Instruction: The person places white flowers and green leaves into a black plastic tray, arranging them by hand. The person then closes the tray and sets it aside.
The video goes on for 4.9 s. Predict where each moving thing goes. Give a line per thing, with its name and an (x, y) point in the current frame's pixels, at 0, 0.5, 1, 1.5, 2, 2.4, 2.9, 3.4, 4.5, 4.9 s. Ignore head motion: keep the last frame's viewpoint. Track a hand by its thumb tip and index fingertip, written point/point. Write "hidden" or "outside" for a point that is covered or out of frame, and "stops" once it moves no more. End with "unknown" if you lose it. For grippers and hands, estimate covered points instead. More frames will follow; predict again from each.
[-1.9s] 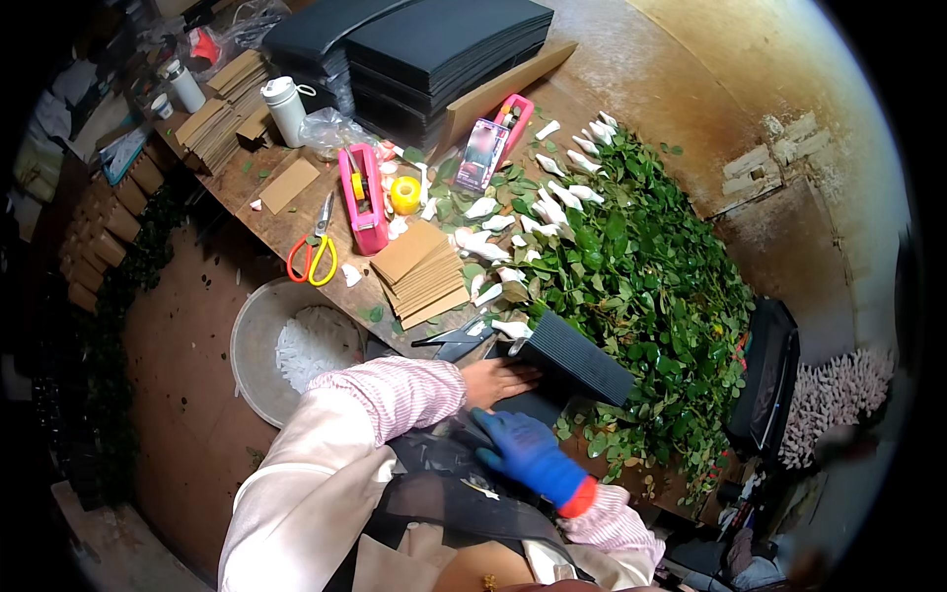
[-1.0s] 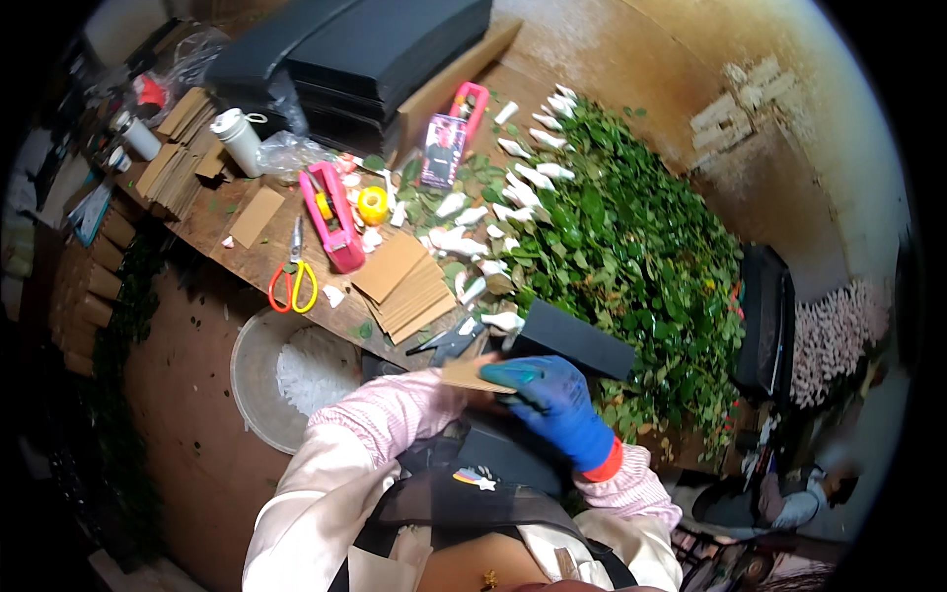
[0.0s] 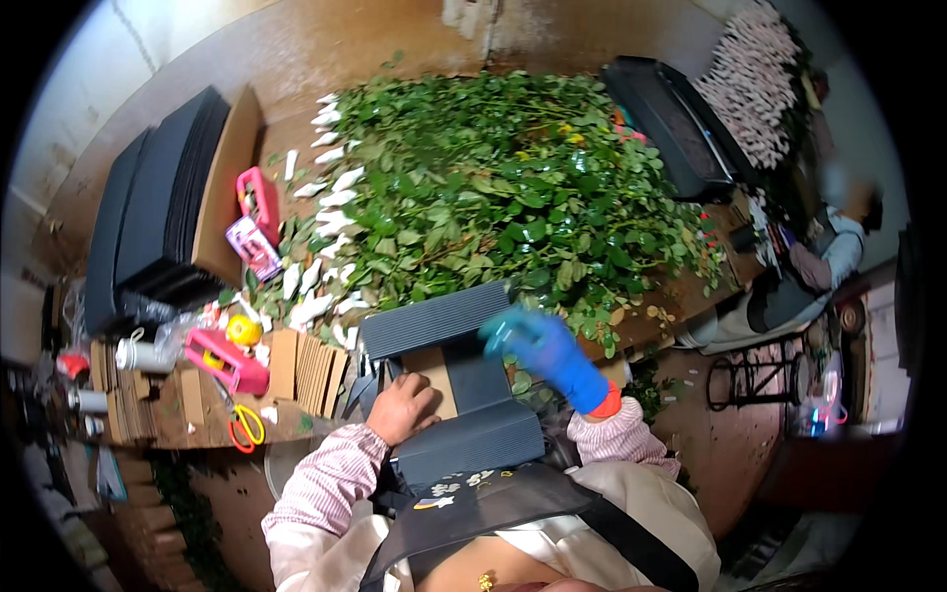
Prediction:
long-stemmed rose with white net: hidden (453, 243) (508, 384) (506, 385) hidden hidden hidden hidden hidden hidden
long-stemmed rose with white net: hidden hidden hidden (488, 257) (528, 368) (520, 374) (520, 374) (520, 374) hidden hidden
long-stemmed rose with white net: hidden hidden hidden hidden hidden (480, 244) (458, 164) (504, 170) (519, 373) (531, 363)
left hand: (433, 419)/(437, 395) (433, 418)/(440, 388) (433, 420)/(434, 406) (436, 420)/(428, 406) (436, 421)/(416, 364) (435, 416)/(431, 394) (436, 403)/(421, 394) (431, 397)/(432, 392) (431, 399)/(413, 358) (435, 401)/(426, 375)
right hand: (500, 335)/(487, 326) (524, 245)/(507, 231) (558, 361)/(547, 353) (514, 248)/(502, 244) (603, 351)/(581, 341) (524, 248)/(513, 226) (506, 181)/(504, 163) (561, 205)/(563, 188) (576, 350)/(565, 345) (585, 349)/(579, 338)

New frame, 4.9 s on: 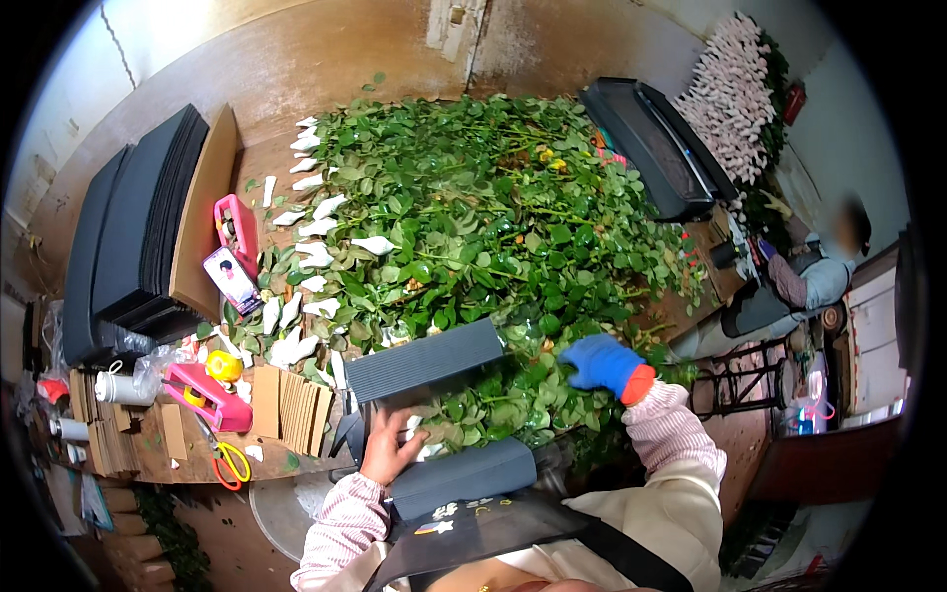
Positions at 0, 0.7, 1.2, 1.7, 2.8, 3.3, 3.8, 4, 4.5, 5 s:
black corrugated wrapping sheet: (447, 417) (451, 417) (447, 414) (448, 416) (449, 416) (453, 414) (457, 406) (456, 411) (467, 406) (462, 413)
long-stemmed rose with white net: hidden (450, 160) (517, 370) (508, 400) hidden hidden hidden hidden hidden hidden
long-stemmed rose with white net: hidden hidden hidden hidden (455, 177) (514, 387) (513, 377) hidden hidden hidden
white foam bud nets: hidden hidden hidden hidden hidden hidden hidden (414, 414) (367, 421) (356, 427)
left hand: (423, 438)/(413, 412) (420, 424)/(413, 415) (421, 423)/(396, 395) (421, 425)/(409, 407) (421, 428)/(411, 409) (418, 421)/(407, 407) (422, 419)/(414, 405) (419, 408)/(409, 394) (371, 413)/(362, 416) (365, 414)/(362, 421)
right hand: (571, 376)/(564, 365) (525, 182)/(517, 158) (587, 359)/(569, 348) (508, 281)/(499, 255) (513, 175)/(499, 159) (596, 352)/(576, 338) (462, 410)/(452, 384) (451, 390)/(449, 368) (451, 397)/(447, 376) (449, 412)/(439, 377)

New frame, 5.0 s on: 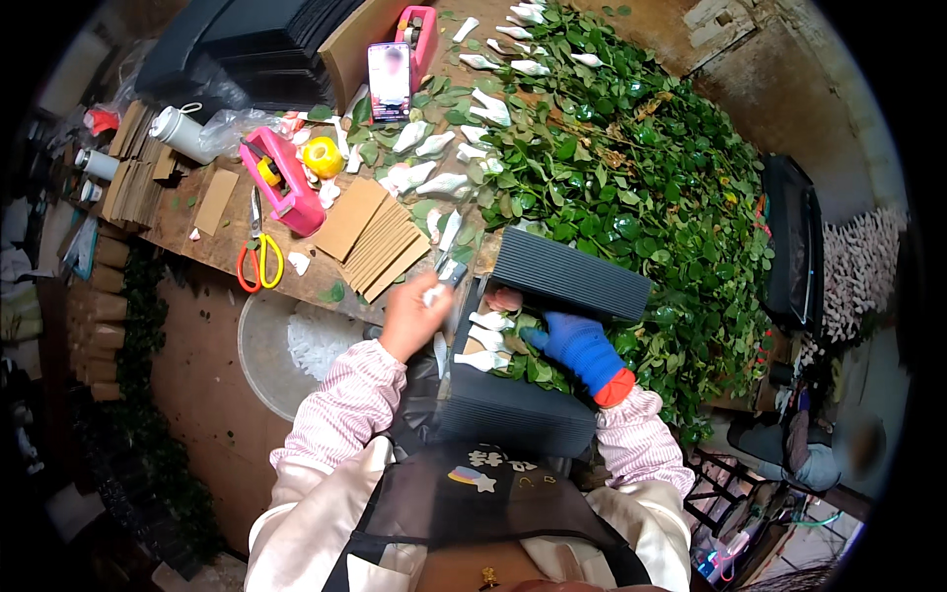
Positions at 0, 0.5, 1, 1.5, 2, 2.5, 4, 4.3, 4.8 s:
white foam bud nets: (435, 296) (450, 296) (478, 337) (458, 354) (415, 335) hidden hidden hidden hidden
left hand: (455, 289)/(443, 294) (449, 293)/(447, 303) (491, 338)/(482, 335) (467, 366)/(456, 346) (406, 330)/(406, 339) (487, 360)/(476, 297) (492, 337)/(482, 312) (493, 335)/(485, 316) (494, 330)/(482, 295)
right hand: (524, 337)/(533, 299) (524, 339)/(543, 300) (513, 349)/(540, 321) (513, 377)/(518, 359) (516, 370)/(517, 370) (506, 369)/(512, 363) (506, 343)/(513, 329) (517, 337)/(530, 322) (507, 329)/(520, 324)

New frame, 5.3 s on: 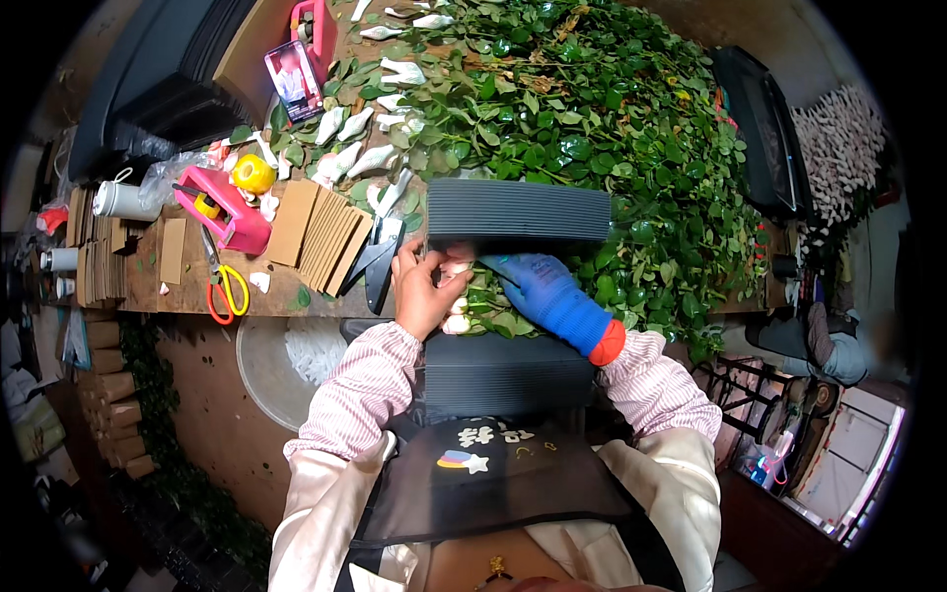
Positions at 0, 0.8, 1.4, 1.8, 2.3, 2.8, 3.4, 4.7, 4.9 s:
black corrugated wrapping sheet: (511, 296) (507, 295) (502, 276) (494, 281) (499, 275) (506, 355) (505, 365) (485, 369) (482, 369)
black corrugated wrapping sheet: hidden hidden hidden (165, 30) (160, 13) (507, 141) (509, 207) (498, 209) (497, 205)
left hand: (465, 279)/(446, 264) (465, 280)/(451, 257) (363, 289)/(358, 275) (284, 154)/(268, 135) (196, 38)/(188, 30) (443, 292)/(401, 254) (436, 306)/(415, 307) (498, 328)/(507, 270) (497, 327)/(507, 272)
right hand: (500, 285)/(485, 256) (481, 285)/(479, 266) (502, 376)/(477, 336) (485, 377)/(466, 342) (493, 369)/(474, 318) (570, 279)/(563, 256) (509, 330)/(497, 315) (308, 257)/(284, 243) (317, 254)/(306, 246)

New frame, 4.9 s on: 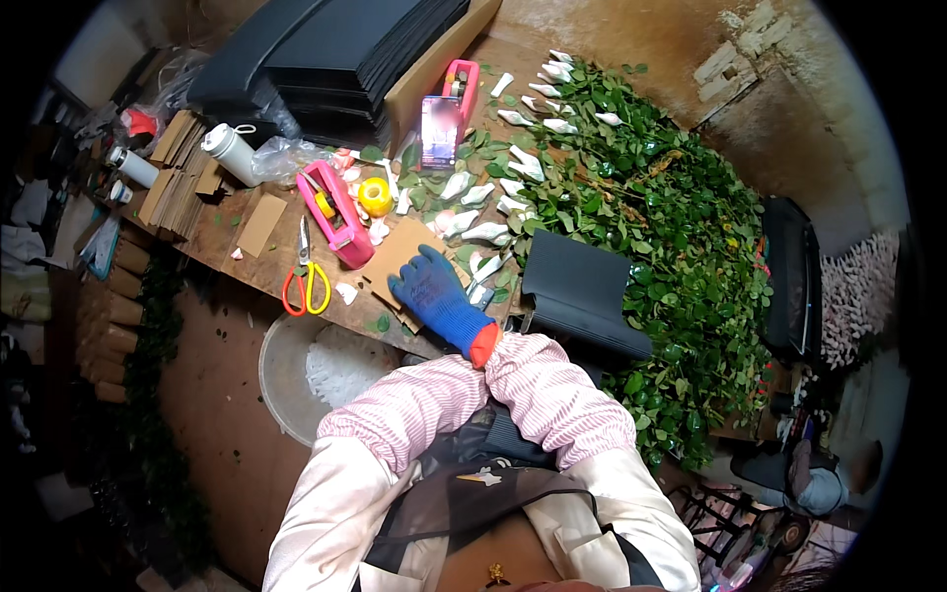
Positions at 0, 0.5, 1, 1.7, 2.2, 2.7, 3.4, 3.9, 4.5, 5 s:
black corrugated wrapping sheet: (515, 432) (544, 434) (540, 438) (531, 435) (536, 428) (533, 429) (536, 429) (532, 435) stops
black corrugated wrapping sheet: (574, 303) (577, 315) (571, 325) (571, 318) (578, 318) (576, 330) (581, 326) (576, 331) stops
brown cardboard piece: (420, 308) (539, 382) (525, 370) (520, 368) (518, 366) (516, 375) (517, 369) (520, 353) (514, 358) (516, 361)
long-stemmed rose with white net: hidden hidden hidden hidden hidden (623, 209) (694, 392) (631, 428) (635, 418) (635, 418)
long-stemmed rose with white net: hidden hidden hidden hidden hidden hidden hidden hidden (626, 286) (655, 264)
left hand: (538, 401)/(560, 358) (537, 391)/(559, 357) (528, 387)/(540, 365) (520, 381)/(522, 372) (522, 379)/(525, 373) (518, 383)/(523, 374) (511, 398)/(527, 341) (499, 400)/(527, 355) (505, 403)/(511, 388) (506, 404)/(513, 390)
right hand: (409, 290)/(400, 278) (562, 387)/(557, 371) (546, 372)/(550, 384) (621, 353)/(619, 338) (646, 298)/(641, 284) (643, 214)/(648, 199) (701, 413)/(701, 391) (663, 453)/(660, 442) (678, 370)/(679, 362) (677, 304)/(676, 295)

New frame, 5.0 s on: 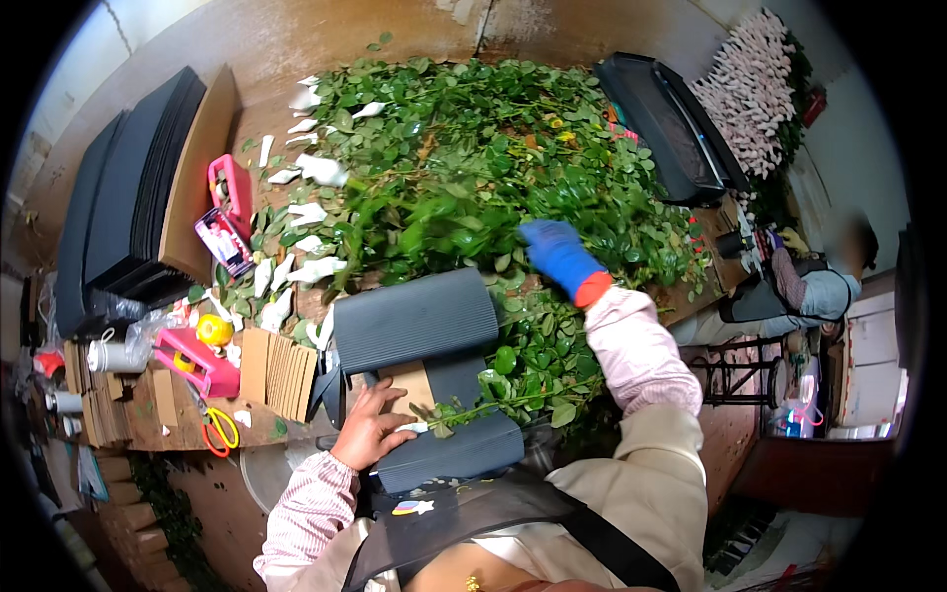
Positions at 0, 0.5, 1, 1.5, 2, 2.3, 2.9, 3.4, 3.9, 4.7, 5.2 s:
black corrugated wrapping sheet: (422, 340) (421, 377) (408, 329) (419, 341) (421, 340) (426, 341) stops
long-stemmed rose with white net: (473, 222) (438, 315) (494, 341) (529, 379) (511, 390) (511, 390) (511, 390) hidden hidden hidden hidden
long-stemmed rose with white net: hidden hidden hidden hidden (458, 252) (461, 249) (539, 255) (527, 364) (513, 371) hidden hidden
long-stemmed rose with white net: hidden hidden hidden hidden hidden hidden hidden (460, 216) (451, 205) (518, 352) (512, 368)
left hand: (411, 439)/(410, 423) (407, 436)/(407, 419) (404, 429)/(405, 412) (415, 436)/(392, 377) (413, 438)/(412, 402) (412, 418)/(411, 401) (413, 415)/(404, 407) (408, 415)/(398, 375) (409, 417)/(412, 385) (406, 396)/(390, 368) (405, 401)/(397, 374)
right hand: (532, 237)/(527, 229) (536, 297)/(531, 271) (552, 303)/(528, 289) (621, 351)/(604, 345) (582, 303)/(571, 289) (506, 231)/(502, 218) (649, 268)/(644, 246) (615, 355)/(606, 347) (492, 208)/(487, 189) (596, 338)/(587, 328) (510, 252)/(505, 240)

